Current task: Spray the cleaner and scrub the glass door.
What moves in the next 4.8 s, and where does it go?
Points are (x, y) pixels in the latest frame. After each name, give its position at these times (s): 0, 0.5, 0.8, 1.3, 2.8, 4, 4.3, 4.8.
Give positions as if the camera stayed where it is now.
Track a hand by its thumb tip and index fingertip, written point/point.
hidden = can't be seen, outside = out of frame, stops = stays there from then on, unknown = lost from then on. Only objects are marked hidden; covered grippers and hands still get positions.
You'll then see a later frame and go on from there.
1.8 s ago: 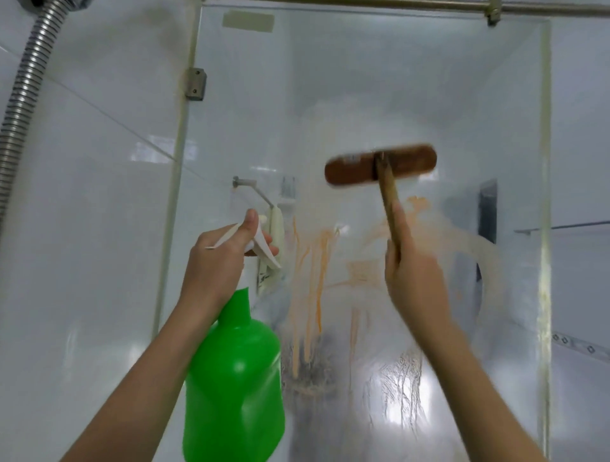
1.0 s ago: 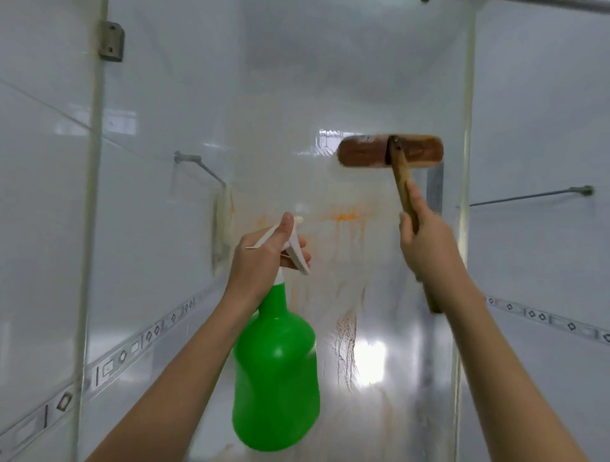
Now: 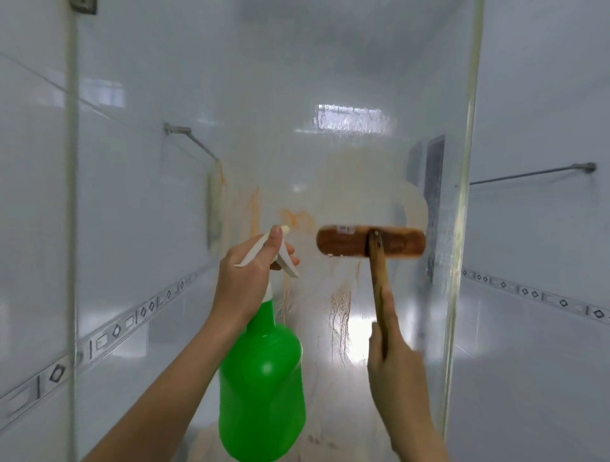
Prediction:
green spray bottle: (261, 364) (266, 376) (273, 376) (255, 387) (108, 343) outside outside outside
wooden T-shaped scrub brush: (377, 257) (414, 218) (420, 270) (406, 260) (235, 250) (197, 266) (205, 306) (282, 250)
left hand: (275, 225)/(294, 248) (272, 236)/(294, 255) (277, 240)/(298, 259) (255, 252)/(277, 270) (101, 187)/(138, 231) (66, 333)/(108, 345) (73, 361)/(115, 371) (139, 351)/(172, 368)
right hand: (369, 323)/(386, 278) (404, 272)/(420, 234) (409, 329)/(425, 288) (395, 324)/(413, 285) (248, 328)/(248, 281) (219, 347)/(219, 303) (224, 386)/(226, 339) (289, 324)/(299, 284)

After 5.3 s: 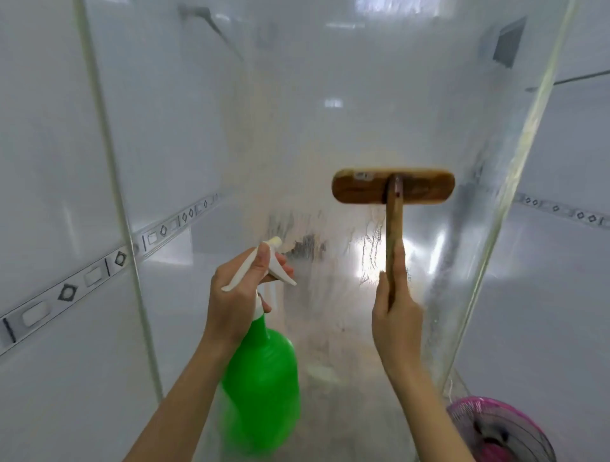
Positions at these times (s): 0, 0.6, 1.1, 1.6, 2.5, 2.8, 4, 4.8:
green spray bottle: (260, 363) (298, 354) (313, 357) (253, 363) (137, 388) (136, 428) outside outside
wooden T-shaped scrub brush: (395, 203) (405, 228) (435, 206) (375, 187) (243, 205) (228, 220) (222, 315) (276, 319)
left hand: (260, 241)/(283, 261) (306, 244)/(323, 260) (321, 247)/(339, 257) (248, 254)/(270, 270) (105, 274)/(148, 285) (118, 313)/(155, 321) (126, 354)/(156, 357) (157, 353)/(186, 359)
right hand: (376, 280)/(395, 245) (397, 295)/(414, 257) (424, 273)/(447, 237) (367, 265)/(384, 230) (260, 283)/(261, 244) (249, 289)/(253, 255) (240, 364)/(256, 377) (292, 369)/(302, 386)

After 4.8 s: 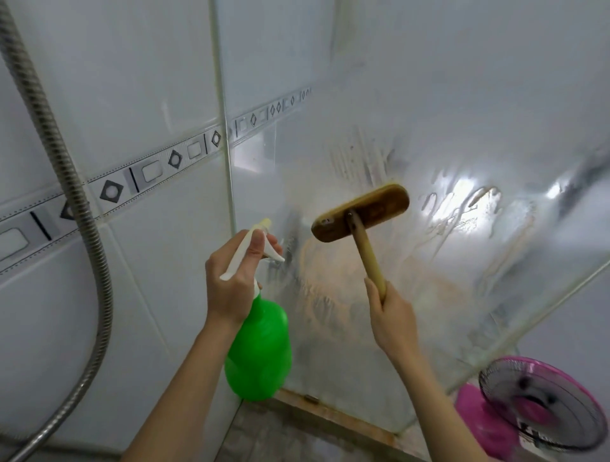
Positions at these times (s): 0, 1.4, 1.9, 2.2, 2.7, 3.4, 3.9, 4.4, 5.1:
green spray bottle: (258, 329) (412, 327) (430, 323) (432, 317) (430, 310) (367, 326) (316, 343) (261, 353) (238, 345)
wooden T-shaped scrub brush: (358, 229) (585, 223) outside (532, 259) outside (484, 277) (411, 275) (314, 247) (330, 290)
left hand: (253, 228)/(275, 242) (445, 232)/(452, 262) (470, 230)/(476, 260) (460, 223)/(466, 254) (457, 212)/(461, 233) (379, 233)/(388, 253) (321, 253)/(332, 268) (256, 271)/(272, 280) (228, 268)/(246, 279)
right hand: (367, 279)/(372, 297) (556, 277)/(540, 315) (569, 268)/(552, 304) (519, 310)/(515, 342) outside (472, 320)/(466, 352) (412, 318)/(413, 339) (330, 289)/(343, 302) (346, 330)/(357, 342)

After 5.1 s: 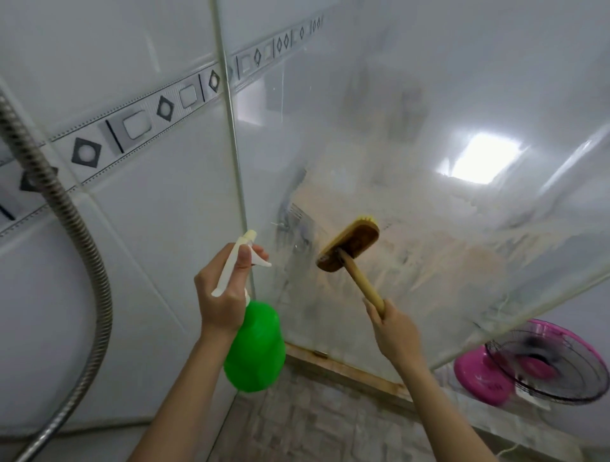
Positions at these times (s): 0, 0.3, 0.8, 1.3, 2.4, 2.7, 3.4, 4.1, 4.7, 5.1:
green spray bottle: (254, 328) (243, 331) (285, 324) (332, 362) (288, 364) (275, 373) (258, 379) (274, 367) (296, 362) (319, 358)
wooden T-shaped scrub brush: (348, 259) (290, 180) (380, 247) (406, 259) (323, 251) (318, 279) (309, 286) (344, 285) (397, 333) (429, 322)
left hand: (239, 243)/(259, 253) (227, 246)/(250, 252) (284, 232)/(298, 256) (324, 260)/(334, 280) (274, 311)/(290, 312) (257, 331)/(273, 331) (239, 336)/(255, 335) (269, 321)/(280, 324) (296, 316)/(308, 318) (325, 312)/(335, 316)
right hand: (365, 301)/(376, 313) (316, 232)/(329, 246) (399, 297)/(406, 310) (421, 311)/(425, 327) (335, 275)/(341, 279) (326, 296)/(332, 300) (316, 309)/(319, 314) (345, 306)/(345, 315) (388, 352)/(380, 362) (414, 335)/(406, 347)

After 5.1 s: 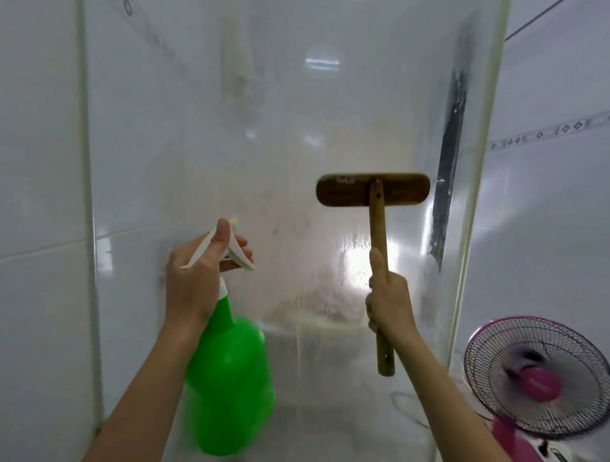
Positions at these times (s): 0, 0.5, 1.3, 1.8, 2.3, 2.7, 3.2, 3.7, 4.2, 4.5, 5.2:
green spray bottle: (228, 357) (264, 357) (289, 393) (296, 438) outside outside outside outside outside outside outside
wooden T-shaped scrub brush: (376, 207) (411, 238) (423, 294) (407, 374) (391, 388) outside (370, 455) (393, 425) (405, 400) outside (245, 334)
left hand: (224, 221)/(245, 242) (260, 228)/(278, 250) (290, 267)/(305, 288) (301, 313)/(315, 342) (288, 345)/(295, 377) (270, 430)/outside (293, 457)/outside (291, 459)/outside outside (274, 461)/outside (141, 457)/(167, 459)
right hand: (370, 247)/(370, 286) (406, 279)/(409, 318) (418, 338)/(414, 376) (403, 426)/outside (384, 441)/outside outside outside outside (396, 449)/outside outside (259, 377)/(267, 408)

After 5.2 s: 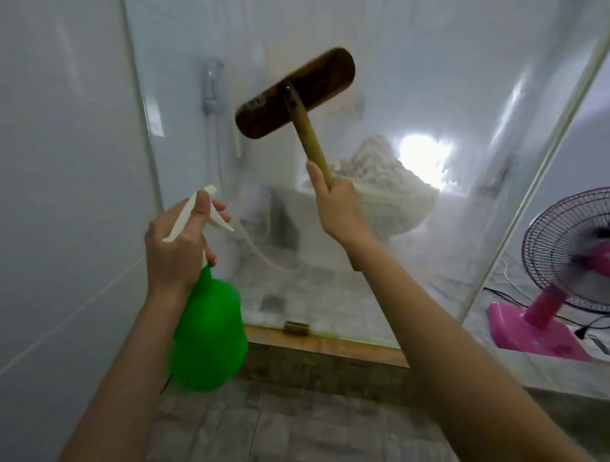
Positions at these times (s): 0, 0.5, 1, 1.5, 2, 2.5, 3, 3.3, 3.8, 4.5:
green spray bottle: (208, 311) (162, 318) (148, 327) (140, 366) (139, 397) (138, 424) (153, 413) (169, 405) (221, 386) (280, 391)
wooden T-shaped scrub brush: (298, 111) (251, 85) (226, 138) (255, 252) (285, 312) (289, 320) (309, 321) (267, 234) (323, 212) (405, 283)
left hand: (196, 186)/(221, 203) (141, 183)/(170, 199) (125, 201)/(161, 220) (127, 262)/(151, 274) (124, 300)/(148, 307) (133, 329)/(154, 335) (149, 318)/(170, 324) (163, 308)/(185, 315) (219, 289)/(238, 298) (282, 296)/(295, 303)
right hand: (312, 163)/(317, 201) (272, 139)/(292, 176) (253, 184)/(279, 214) (276, 290)/(295, 309) (307, 347)/(322, 359) (306, 354)/(325, 361) (323, 361)/(336, 366) (278, 281)/(288, 304) (323, 262)/(330, 293) (399, 322)/(398, 352)

